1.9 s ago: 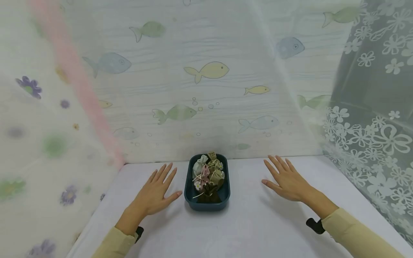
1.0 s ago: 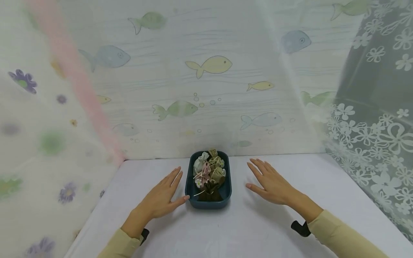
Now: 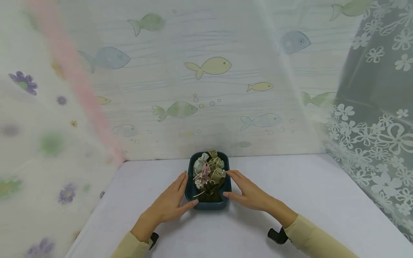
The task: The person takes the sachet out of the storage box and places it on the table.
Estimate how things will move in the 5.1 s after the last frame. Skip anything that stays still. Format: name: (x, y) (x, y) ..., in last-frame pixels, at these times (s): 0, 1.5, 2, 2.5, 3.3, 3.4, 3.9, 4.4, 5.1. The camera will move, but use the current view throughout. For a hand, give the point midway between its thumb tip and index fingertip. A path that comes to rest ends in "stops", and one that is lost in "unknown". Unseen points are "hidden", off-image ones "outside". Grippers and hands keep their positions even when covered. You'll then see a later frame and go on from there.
dark brown sachet: (209, 193) (210, 194) (214, 191) (217, 185) (232, 175) (233, 174) (243, 168) (254, 162) (264, 158)
right hand: (222, 181) (207, 191) (210, 183) (215, 178) (229, 170) (231, 169) (241, 163) (253, 158) (264, 152)

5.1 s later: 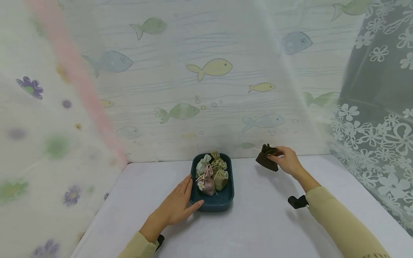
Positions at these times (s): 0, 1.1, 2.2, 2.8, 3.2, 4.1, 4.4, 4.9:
dark brown sachet: (267, 159) (276, 163) stops
right hand: (267, 154) (275, 158) (281, 163) (265, 169) (250, 173) (223, 171) (219, 170) (216, 170)

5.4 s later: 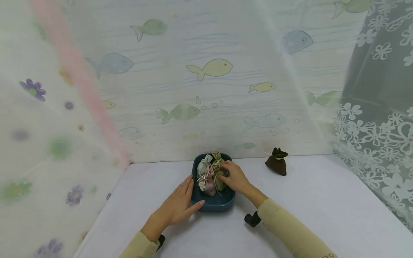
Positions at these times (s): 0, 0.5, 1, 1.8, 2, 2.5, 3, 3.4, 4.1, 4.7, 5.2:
tan sachet: (220, 181) (221, 180) (222, 179) (238, 174) (243, 173) (254, 169) stops
right hand: (216, 173) (217, 175) (219, 171) (236, 166) (241, 166) (254, 164) (256, 163) (255, 162) (260, 166) (244, 174) (225, 177)

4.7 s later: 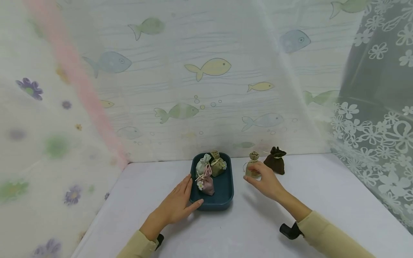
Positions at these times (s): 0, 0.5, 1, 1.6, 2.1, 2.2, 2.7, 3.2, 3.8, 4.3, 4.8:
pink sachet: (206, 183) (206, 183) (206, 183) (206, 183) (206, 182) (206, 182) (207, 182) (211, 176) (233, 175) (258, 175) (273, 173)
right hand: (243, 173) (224, 177) (211, 177) (204, 177) (203, 177) (203, 177) (206, 175) (210, 169) (231, 168) (258, 167) (273, 167)

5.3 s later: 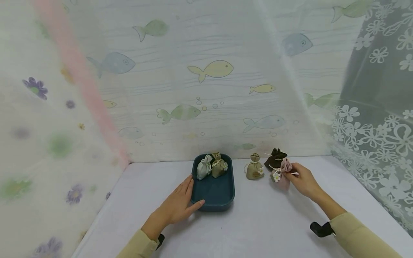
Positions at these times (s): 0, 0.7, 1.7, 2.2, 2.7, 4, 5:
pink sachet: (282, 176) (285, 180) (290, 175) stops
right hand: (282, 170) (286, 176) (277, 185) (251, 185) (233, 173) (215, 161) (219, 161)

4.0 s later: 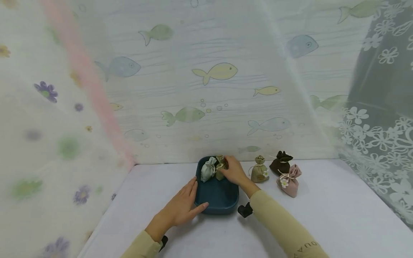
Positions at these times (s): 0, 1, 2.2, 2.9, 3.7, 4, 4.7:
olive green sachet: (221, 169) (223, 170) (249, 176) (259, 182) (262, 186) stops
right hand: (219, 163) (223, 163) (249, 169) (260, 175) (264, 176) (266, 177) (270, 178)

